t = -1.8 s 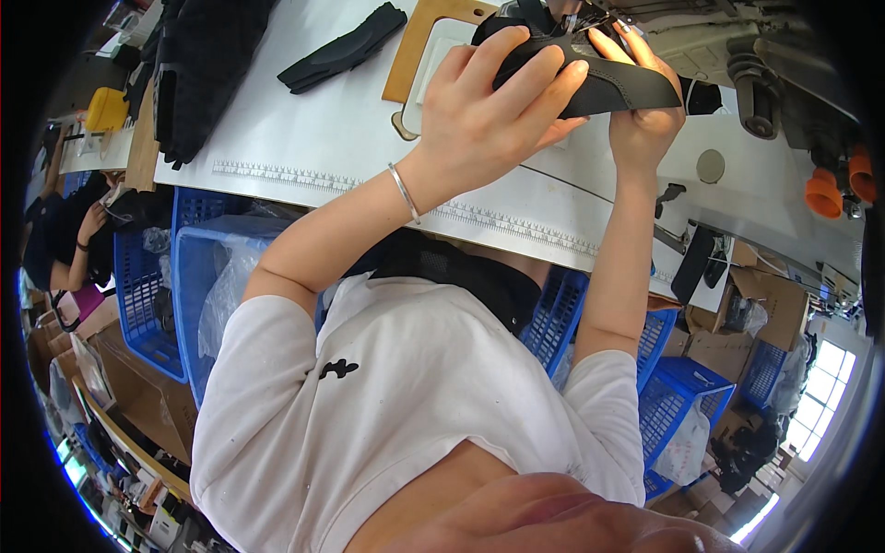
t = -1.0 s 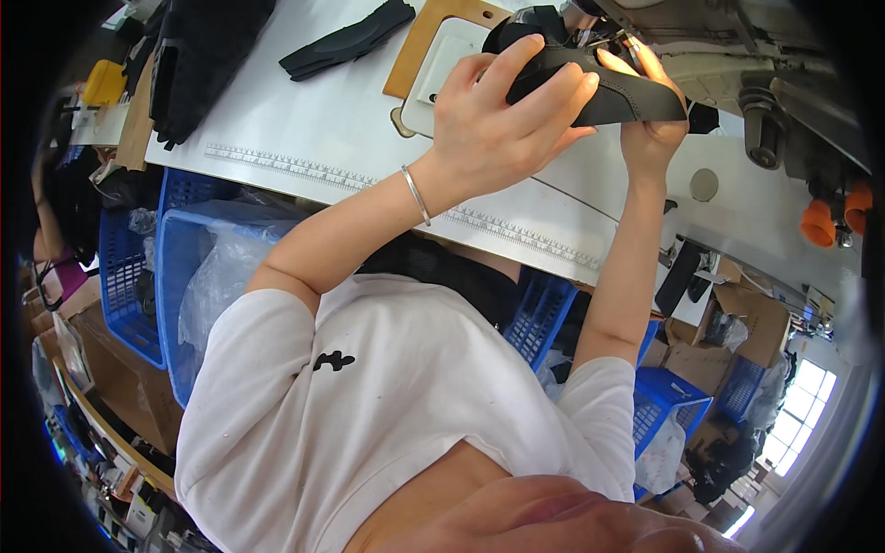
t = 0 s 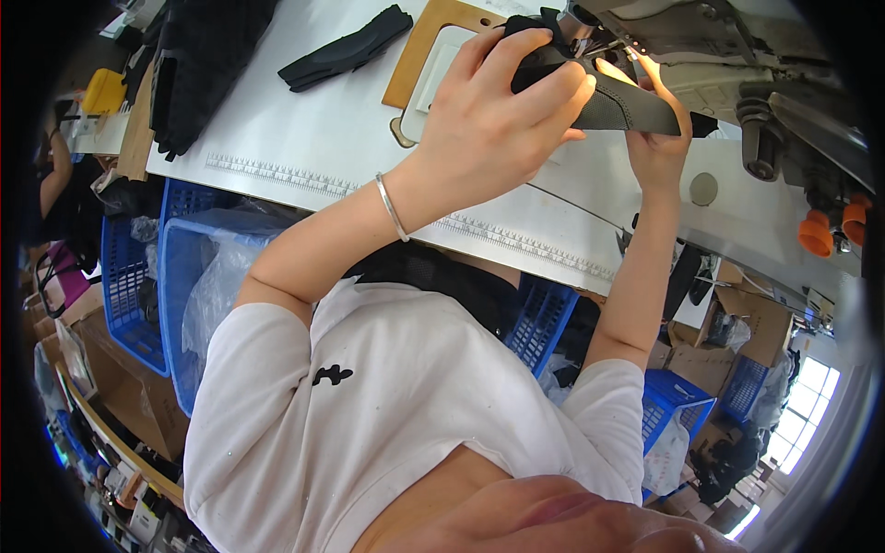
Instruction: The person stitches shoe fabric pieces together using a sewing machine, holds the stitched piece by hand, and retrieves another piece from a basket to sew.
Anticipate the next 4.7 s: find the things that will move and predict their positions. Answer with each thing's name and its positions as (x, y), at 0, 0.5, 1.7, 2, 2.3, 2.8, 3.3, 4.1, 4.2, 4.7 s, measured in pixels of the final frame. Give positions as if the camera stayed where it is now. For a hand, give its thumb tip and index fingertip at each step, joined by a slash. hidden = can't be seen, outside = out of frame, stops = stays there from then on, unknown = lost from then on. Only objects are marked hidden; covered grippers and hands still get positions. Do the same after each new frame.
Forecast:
black fabric shoe upper: (584, 83) (580, 87) (573, 87) (571, 95) (571, 97) (569, 99) (562, 98) (555, 106) (556, 105) (563, 115)
left hand: (557, 129)/(578, 87) (537, 115)/(573, 85) (527, 84)/(560, 68) (530, 81)/(567, 69) (536, 84)/(565, 70) (531, 86)/(563, 70) (530, 80)/(565, 61) (516, 71)/(554, 65) (512, 76)/(551, 70) (526, 82)/(551, 74)
right hand: (610, 106)/(620, 96) (607, 119)/(621, 76) (570, 140)/(582, 102) (582, 129)/(583, 86) (585, 128)/(582, 85) (593, 138)/(584, 103) (561, 125)/(571, 81) (547, 155)/(569, 112) (545, 164)/(569, 125) (549, 175)/(569, 137)

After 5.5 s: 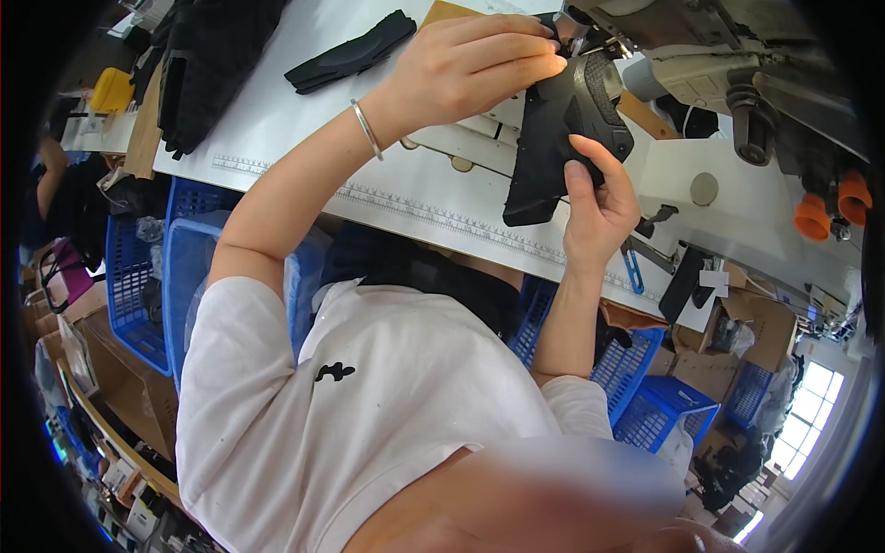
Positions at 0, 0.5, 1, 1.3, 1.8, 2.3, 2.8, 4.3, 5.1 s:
black fabric shoe upper: (564, 111) (567, 113) (571, 108) (566, 104) (581, 95) (586, 86) (584, 96) (321, 22) (327, 93)
left hand: (522, 68)/(547, 61) (519, 71)/(554, 63) (517, 85)/(551, 70) (512, 59)/(535, 55) (527, 55)/(544, 48) (535, 60)/(556, 48) (536, 85)/(555, 60) (338, 57)/(330, 32) (321, 115)/(347, 90)
right hand: (561, 161)/(571, 137) (570, 153)/(575, 131) (578, 142)/(580, 121) (577, 132)/(576, 112) (595, 117)/(610, 93) (602, 134)/(587, 95) (619, 110)/(601, 73) (464, 130)/(449, 99) (445, 151)/(420, 155)

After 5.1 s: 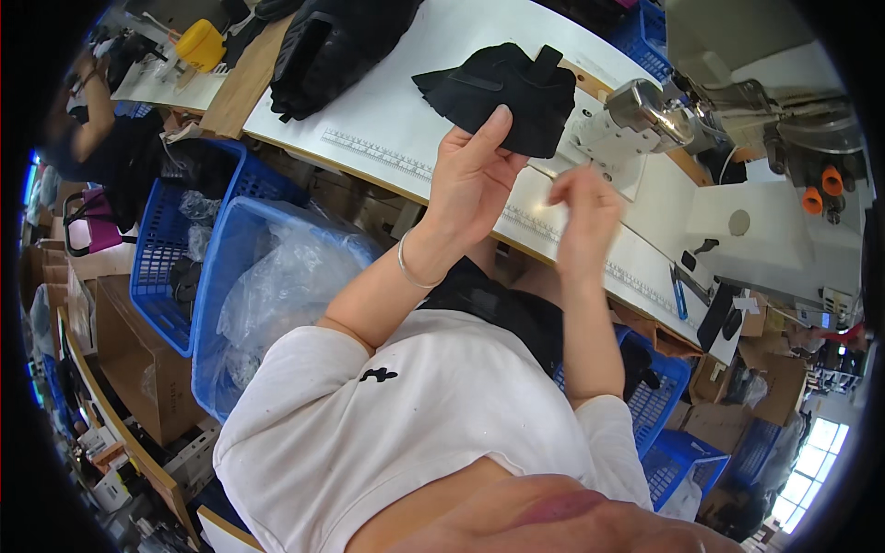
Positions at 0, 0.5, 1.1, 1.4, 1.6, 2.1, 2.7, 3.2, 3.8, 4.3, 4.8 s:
black fabric shoe upper: (501, 94) (572, 165) (579, 200) (578, 198) (565, 197) (572, 219) (603, 227) (602, 222) (603, 224) (599, 226) (576, 215)
left hand: (494, 109)/(515, 97) (507, 182)/(508, 176) (561, 155)/(569, 165) (580, 157)/(575, 163) (564, 156)/(559, 156) (587, 177)/(583, 174) (618, 196)/(611, 191) (591, 205)/(588, 200) (601, 207)/(610, 207) (592, 195)/(597, 213) (574, 240)/(592, 186)
right hand: (572, 164)/(545, 166) (615, 207)/(598, 178) (605, 227)/(593, 197) (602, 221)/(588, 196) (563, 242)/(552, 247) (588, 224)/(596, 222) (616, 230)/(623, 231) (632, 218)/(630, 218) (641, 222)/(621, 217) (635, 218)/(619, 217) (597, 222)/(602, 212)

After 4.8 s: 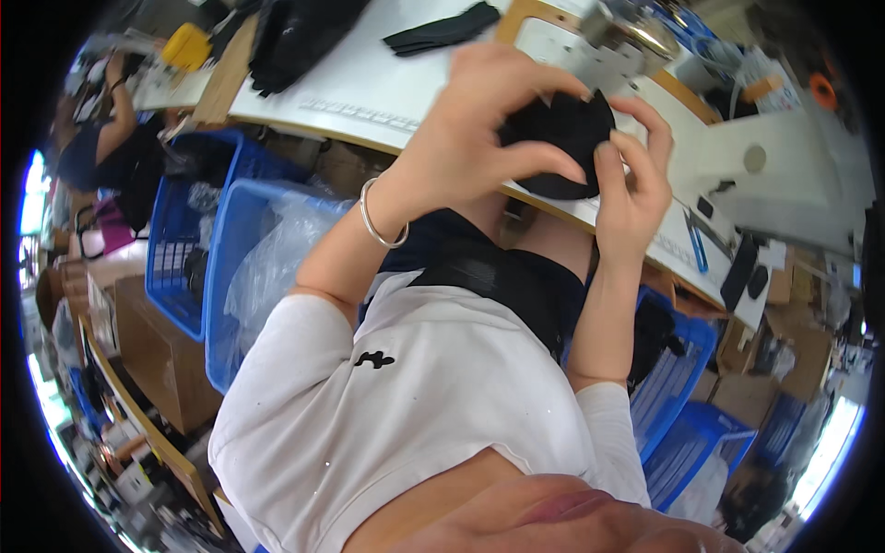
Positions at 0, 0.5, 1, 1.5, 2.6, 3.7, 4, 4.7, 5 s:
black fabric shoe upper: (557, 141) (218, 60) (270, 43) hidden hidden hidden hidden hidden hidden
black fabric shoe upper: hidden hidden hidden hidden (697, 344) (659, 63) (659, 64) (653, 61) (654, 59)
black fabric lining piece: hidden hidden hidden hidden (443, 9) (508, 12) (504, 12) (498, 4) (499, 2)
left hand: (557, 168)/(567, 103) (255, 90)/(254, 79) (266, 96)/(267, 83) (374, 46)/(382, 28) outside (607, 61)/(622, 41) (606, 59)/(622, 42) (611, 50)/(618, 36) (612, 46)/(618, 34)
right hand: (584, 149)/(589, 138) (598, 163)/(599, 149) (603, 207)/(590, 218) (710, 360)/(709, 350) (700, 353)/(710, 344) (643, 96)/(637, 71) (642, 96)/(636, 71) (646, 93)/(639, 67) (648, 90)/(641, 64)

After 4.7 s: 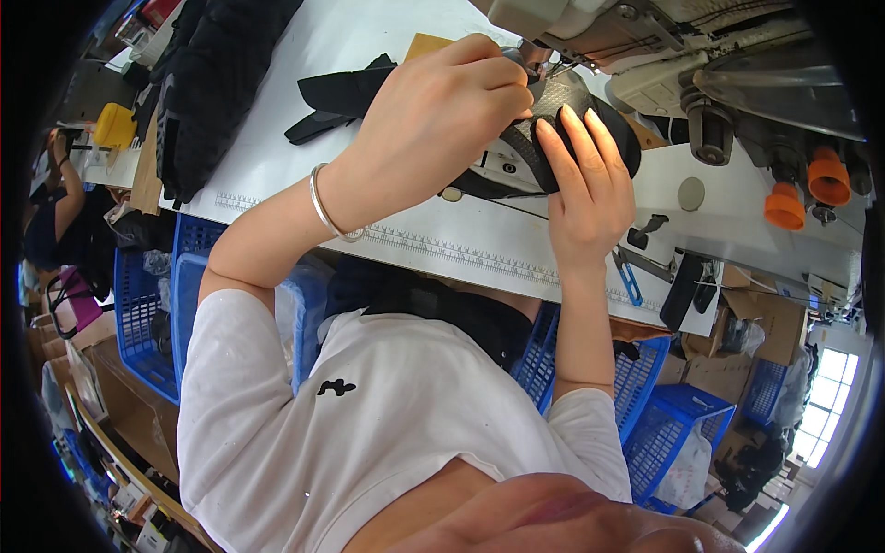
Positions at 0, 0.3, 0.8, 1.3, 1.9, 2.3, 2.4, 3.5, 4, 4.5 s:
black fabric lining piece: (362, 91) (364, 87) (371, 89) (377, 94) (510, 62) (511, 63) (514, 61) (508, 62) (481, 166) (462, 180)
left hand: (501, 116)/(508, 100) (503, 110)/(509, 95) (499, 109)/(510, 99) (508, 109)/(524, 96) (506, 102)/(515, 84) (501, 104)/(510, 93) (505, 103)/(512, 93) (532, 105)/(528, 107) (474, 137)/(523, 107) (481, 142)/(512, 134)
right hand: (549, 153)/(539, 127) (552, 148)/(542, 122) (551, 150)/(541, 121) (558, 146)/(547, 119) (537, 147)/(532, 127) (542, 147)/(537, 129) (547, 145)/(542, 127) (593, 110)/(576, 89) (541, 179)/(578, 118) (532, 176)/(555, 123)

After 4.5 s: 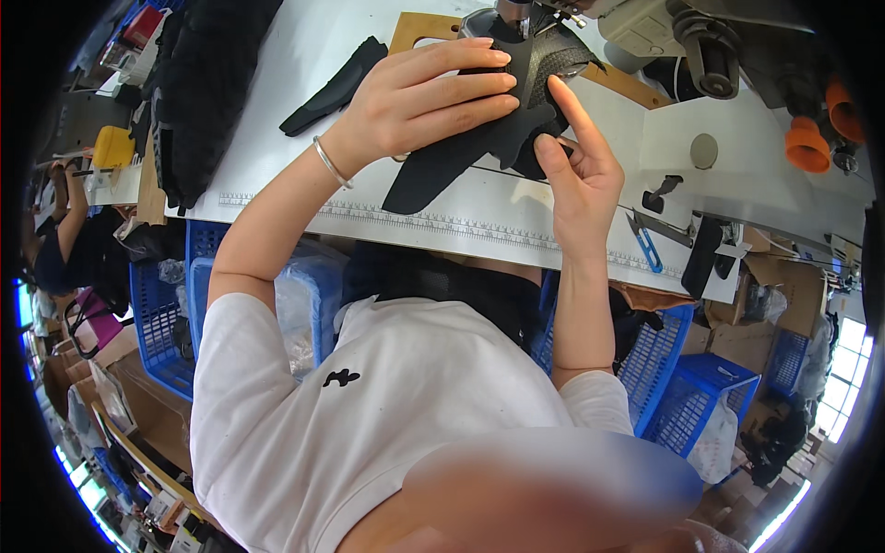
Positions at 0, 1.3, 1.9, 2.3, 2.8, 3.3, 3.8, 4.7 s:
black fabric shoe upper: (550, 76) (549, 63) (548, 60) (551, 61) (550, 55) stops
black fabric lining piece: (459, 149) (467, 136) (466, 103) (463, 102) (488, 28) stops
left hand: (475, 109)/(506, 96) (485, 91)/(510, 79) (485, 72)/(527, 43) (452, 92)/(509, 65) (506, 99)/(532, 70) (520, 94)/(534, 66) (519, 99)/(525, 70) (516, 90)/(534, 65)
right hand: (532, 139)/(551, 82) (548, 115)/(564, 70) (553, 80)/(570, 39) (562, 90)/(579, 46) (554, 94)/(570, 66) (553, 99)/(569, 73) (550, 101)/(563, 63) (560, 98)/(568, 60)

